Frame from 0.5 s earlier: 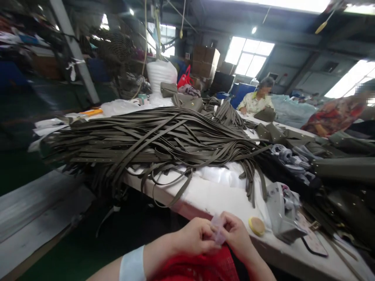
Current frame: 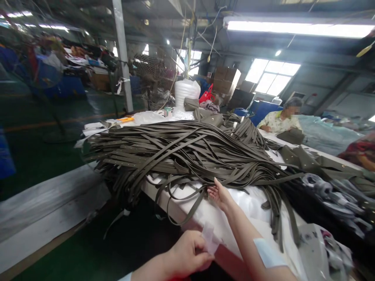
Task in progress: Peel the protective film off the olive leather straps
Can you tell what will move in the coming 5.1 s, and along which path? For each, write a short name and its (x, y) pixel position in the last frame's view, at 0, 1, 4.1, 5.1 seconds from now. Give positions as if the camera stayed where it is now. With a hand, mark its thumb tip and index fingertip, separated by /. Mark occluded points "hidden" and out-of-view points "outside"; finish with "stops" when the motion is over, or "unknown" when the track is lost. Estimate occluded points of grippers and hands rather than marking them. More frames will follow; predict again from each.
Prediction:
translucent plastic film sleeve: (210, 238) (207, 233) (242, 273) (220, 244)
pair of olive leather straps: hidden (224, 175) (280, 237) (304, 237)
left hand: (213, 259)/(206, 270) (212, 254)/(200, 260) outside (218, 261)/(208, 267)

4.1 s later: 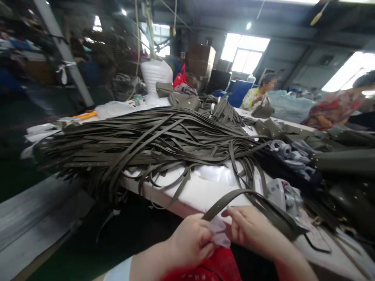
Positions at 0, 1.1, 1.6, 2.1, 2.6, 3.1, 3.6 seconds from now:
translucent plastic film sleeve: (219, 231) (199, 215) (202, 218) (208, 225) (203, 212) (206, 217) (207, 232)
pair of olive leather straps: (246, 195) (262, 190) (260, 193) (252, 196) (261, 203) (255, 200) (256, 189)
left hand: (216, 246)/(211, 254) (198, 228)/(189, 236) (199, 233)/(189, 240) (207, 242)/(204, 245) (203, 226)/(201, 231) (207, 233)/(205, 237) (213, 234)/(211, 244)
right hand: (228, 209)/(231, 229) (251, 186)/(253, 199) (247, 190)/(251, 206) (231, 200)/(239, 219) (270, 190)/(250, 197) (246, 189)/(233, 198) (246, 177)/(234, 189)

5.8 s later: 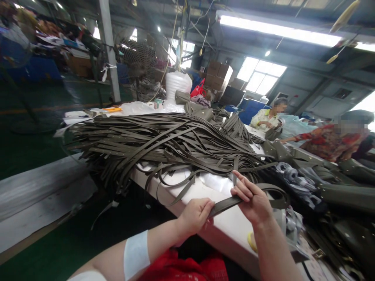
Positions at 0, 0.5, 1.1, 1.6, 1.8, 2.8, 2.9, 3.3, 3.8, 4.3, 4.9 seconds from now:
translucent plastic film sleeve: hidden hidden hidden hidden hidden hidden hidden hidden (201, 251) (203, 248) (206, 245)
pair of olive leather straps: (240, 198) (236, 204) (225, 211) (217, 214) (225, 213) (233, 212) (233, 211) (237, 204) (236, 212) (245, 220) (270, 205)
left hand: (214, 201)/(212, 220) (210, 207)/(207, 224) (205, 215)/(201, 231) (207, 213)/(204, 230) (210, 213)/(207, 231) (214, 214)/(213, 230) (216, 213)/(214, 229) (222, 208)/(222, 223) (228, 214)/(229, 233) (223, 227)/(217, 247) (249, 206)/(241, 227)
right hand: (243, 179)/(235, 174) (254, 178)/(250, 175) (245, 183)/(242, 184) (233, 189)/(227, 192) (242, 186)/(237, 186) (245, 193)/(228, 194) (240, 195)/(223, 197) (226, 204)/(210, 202) (243, 196)/(224, 193) (265, 190)/(259, 179) (287, 181)/(278, 184)

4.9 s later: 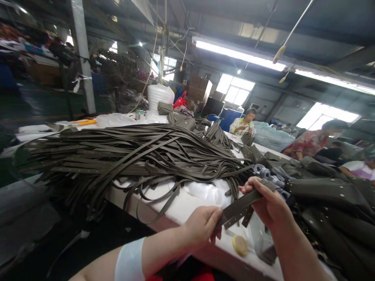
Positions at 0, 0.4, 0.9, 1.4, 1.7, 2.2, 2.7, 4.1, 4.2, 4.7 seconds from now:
translucent plastic film sleeve: (186, 258) (201, 249) (214, 251) (212, 254) (212, 250) (216, 239) (216, 233) (227, 216) (226, 217) (230, 212)
pair of olive leather straps: (241, 205) (254, 193) (258, 196) (259, 199) (259, 196) (265, 183) (272, 177) (270, 175) (268, 176) (286, 162)
left hand: (224, 209)/(220, 232) (244, 193)/(241, 215) (252, 193)/(250, 216) (249, 202)/(245, 222) (251, 196)/(246, 216) (254, 185)/(251, 205) (262, 178)/(258, 198) (270, 165)/(270, 180) (268, 168)/(268, 185) (293, 140)/(293, 161)
right hand: (252, 181)/(247, 185) (244, 187)/(231, 188) (254, 180)/(239, 191) (273, 169)/(267, 185) (267, 171)/(262, 188) (266, 166)/(255, 181) (291, 141)/(286, 167) (295, 133)/(268, 149) (294, 131)/(268, 149) (314, 106)/(278, 132)

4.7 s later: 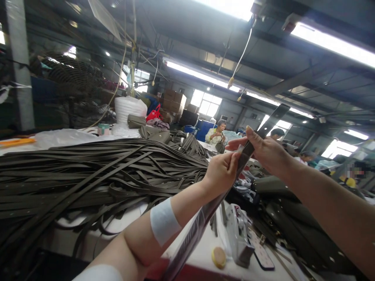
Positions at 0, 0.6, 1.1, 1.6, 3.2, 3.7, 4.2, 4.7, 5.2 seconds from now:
translucent plastic film sleeve: (198, 226) (197, 232) (196, 235) (195, 233) (228, 195) (150, 204) outside (198, 211) (214, 203)
pair of olive leather straps: (237, 170) (241, 164) (239, 174) (234, 175) (234, 186) (151, 207) outside (200, 208) (218, 195)
left hand: (239, 152)/(244, 168) (242, 155)/(242, 172) (239, 165)/(240, 183) (234, 162)/(236, 179) (193, 269)/(201, 263) outside outside (196, 224)/(194, 233) (214, 202)/(211, 212)
right hand: (246, 128)/(231, 146) (251, 128)/(239, 138) (251, 131)/(252, 130) (262, 135)/(246, 134) unknown

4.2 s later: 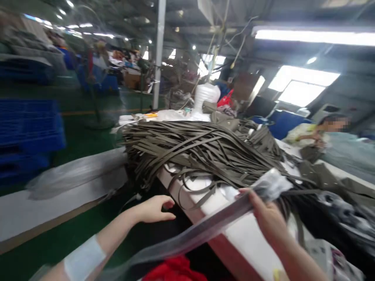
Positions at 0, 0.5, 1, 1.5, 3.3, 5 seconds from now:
translucent plastic film sleeve: (202, 230) (281, 219) (316, 226) (324, 244) (367, 275) hidden
pair of olive leather straps: (202, 232) (286, 217) (328, 221) (355, 237) outside hidden
left hand: (174, 220)/(174, 209) (277, 231)/(266, 236) (319, 225)/(301, 232) (362, 227)/(346, 243) outside unknown
right hand: (248, 194)/(237, 196) (297, 201)/(285, 202) (360, 201)/(333, 198) unknown

